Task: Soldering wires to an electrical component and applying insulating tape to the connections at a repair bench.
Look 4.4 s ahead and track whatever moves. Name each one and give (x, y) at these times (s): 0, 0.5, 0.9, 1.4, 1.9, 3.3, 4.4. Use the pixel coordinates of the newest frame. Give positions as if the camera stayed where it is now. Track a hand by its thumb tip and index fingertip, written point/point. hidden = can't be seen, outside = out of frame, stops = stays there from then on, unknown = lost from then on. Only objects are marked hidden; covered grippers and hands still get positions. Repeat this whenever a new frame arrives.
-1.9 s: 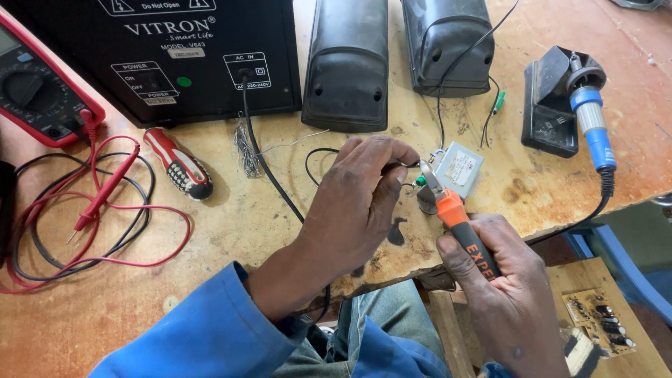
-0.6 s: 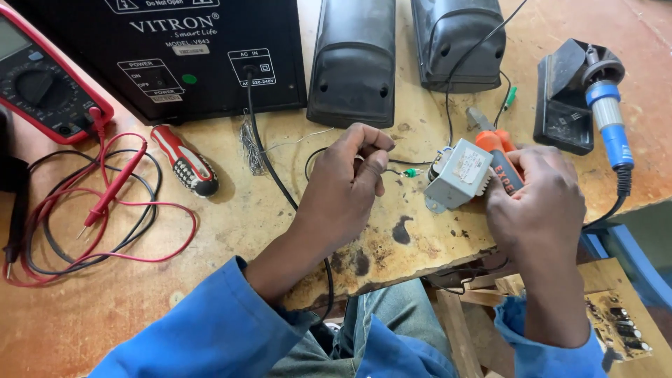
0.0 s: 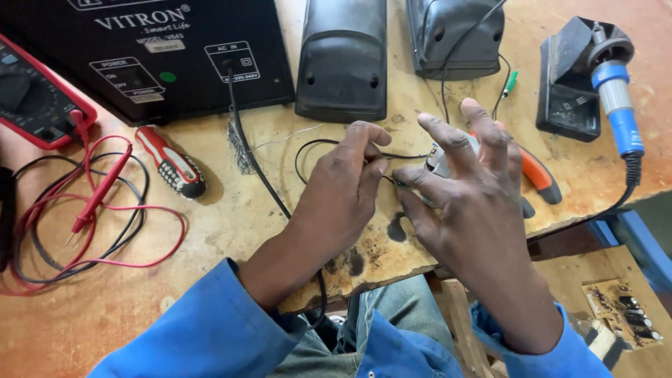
blue soldering iron: (616, 100) (616, 100) (616, 100) (616, 100) (616, 100) (643, 91) (659, 116)
left hand: (384, 159)/(386, 145) (395, 187)/(395, 137) (390, 185)/(382, 136) (388, 187)/(379, 135) (392, 190)/(382, 137) (501, 239)/(538, 204) (567, 214)/(570, 152)
right hand: (400, 189)/(400, 178) (409, 188)/(400, 177) (431, 189)/(433, 142) (424, 153)/(442, 120) (416, 155)/(439, 119) outside/(640, 82) (647, 97)/(657, 98)

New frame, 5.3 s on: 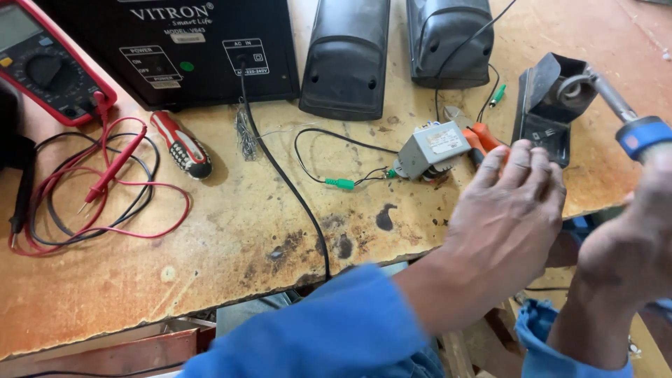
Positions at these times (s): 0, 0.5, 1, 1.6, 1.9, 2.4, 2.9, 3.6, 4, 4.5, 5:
blue soldering iron: (643, 134) (483, 254) (467, 250) (462, 256) (459, 254) (458, 253) (460, 253) (461, 249) stops
left hand: (543, 221)/(556, 163) (377, 167)/(370, 163) (376, 170)/(367, 174) (374, 177)/(368, 174) (374, 177)/(370, 175) (369, 175)/(371, 168) (363, 176)/(371, 167) (371, 189)/(374, 164) (362, 181)/(374, 165) (388, 220)/(377, 164) (389, 221)/(377, 164)
right hand: (576, 184)/(585, 165) (476, 262)/(495, 242) (461, 255)/(481, 242) (454, 263)/(475, 243) (452, 260)/(472, 243) (451, 259)/(470, 242) (453, 260)/(474, 242) (451, 258)/(475, 239) (451, 257)/(474, 243) (464, 262)/(480, 234) (461, 260)/(480, 233)

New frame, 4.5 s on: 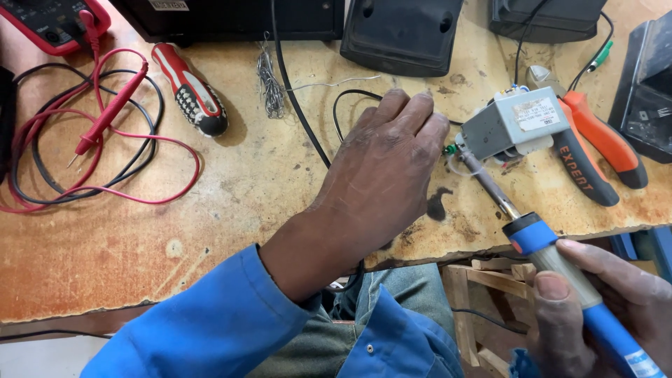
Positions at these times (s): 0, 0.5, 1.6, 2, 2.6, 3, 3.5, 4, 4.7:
blue soldering iron: (551, 260) (550, 260) (552, 258) (552, 258) (555, 259) (641, 267) outside outside outside
left hand: (440, 207)/(440, 137) (441, 208)/(440, 136) (442, 207)/(438, 138) (440, 207)/(437, 137) (439, 192)/(436, 137) (443, 134)/(438, 138) (443, 155)/(438, 149) (442, 153)/(436, 152) (428, 141)/(423, 126)
right hand: (547, 276)/(570, 241) (544, 274)/(572, 241) (549, 267)/(573, 240) (548, 269)/(571, 238) (548, 272)/(574, 240) (647, 280)/(669, 247) outside outside/(671, 115) (527, 130)/(565, 108)

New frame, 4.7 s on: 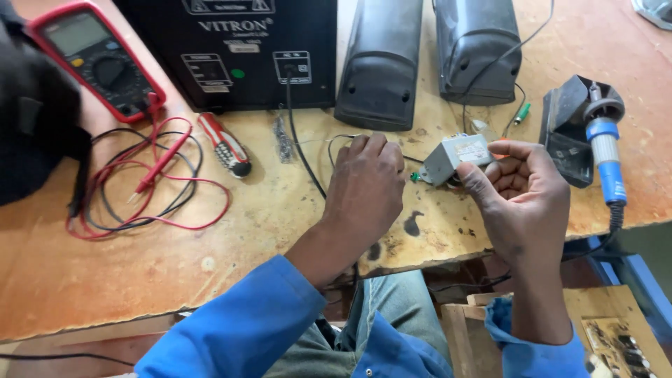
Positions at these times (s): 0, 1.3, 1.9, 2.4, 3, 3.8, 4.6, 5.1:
black power cord with plug: (308, 168) (308, 168) (97, 163) (109, 194) stops
left hand: (401, 177)/(396, 166) outside outside outside outside outside outside outside
right hand: (465, 165)/(489, 150) outside outside outside outside/(13, 105) (24, 98)/outside outside/(37, 106) outside

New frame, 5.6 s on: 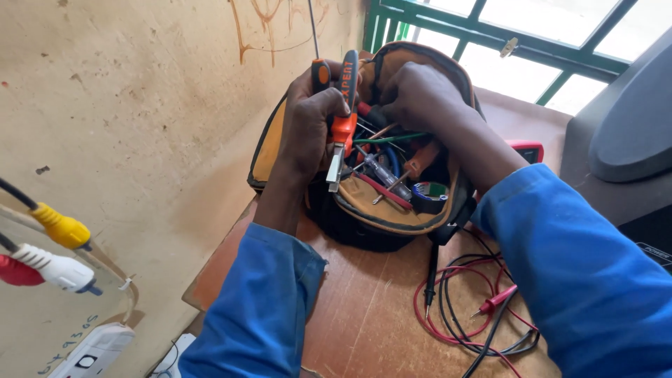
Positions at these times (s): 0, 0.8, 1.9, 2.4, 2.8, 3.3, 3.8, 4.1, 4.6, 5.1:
orange and grey combination pliers: (343, 126) (335, 121) (356, 115) (389, 112) (399, 120) (382, 138) stops
orange and black screwdriver: (320, 71) (298, 68) (325, 71) (382, 108) (381, 131) (380, 159) stops
red insulating tape roll: hidden (442, 73) hidden (517, 144) (565, 207) (603, 305) outside outside outside outside
red-handled scissors: (384, 192) (384, 192) (429, 168) (468, 79) (556, 116) (666, 227) outside outside outside outside
left hand: (345, 109)/(349, 90) (327, 101)/(334, 78) (355, 97)/(358, 58) (413, 123)/(378, 57) (428, 112)/(379, 56) (575, 272)/(556, 260) outside outside outside outside
right hand: (369, 115)/(386, 114) (443, 57)/(426, 49) (453, 159)/(460, 178) (502, 89)/(494, 109) (580, 144)/(562, 156) (659, 252)/(620, 254) outside outside outside outside

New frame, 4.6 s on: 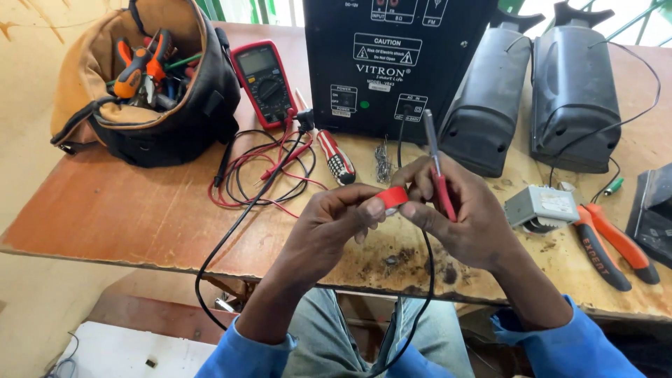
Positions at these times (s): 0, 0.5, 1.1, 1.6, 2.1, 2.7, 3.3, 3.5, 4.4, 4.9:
red insulating tape roll: (392, 198) (406, 168) (399, 158) (393, 168) (387, 166) stops
red-handled scissors: (440, 181) (469, 158) (439, 190) (445, 173) (449, 172) (446, 175) (458, 180) (458, 184) (451, 174) (446, 178)
left hand: (379, 204)/(394, 207) (396, 182)/(405, 176) (397, 179)/(403, 161) (392, 186)/(400, 167) (389, 180)/(399, 165) (389, 184)/(394, 163) (393, 181)/(398, 160) (392, 182)/(398, 163) (392, 183)/(397, 162) (388, 186)/(397, 163)
right hand: (401, 207)/(412, 198) (424, 162)/(452, 169) (412, 173)/(427, 182) (404, 177)/(432, 188) (402, 177)/(430, 187) (401, 178)/(429, 189) (407, 174)/(437, 188) (404, 174)/(437, 190) (405, 175)/(429, 184) (403, 179)/(427, 191)

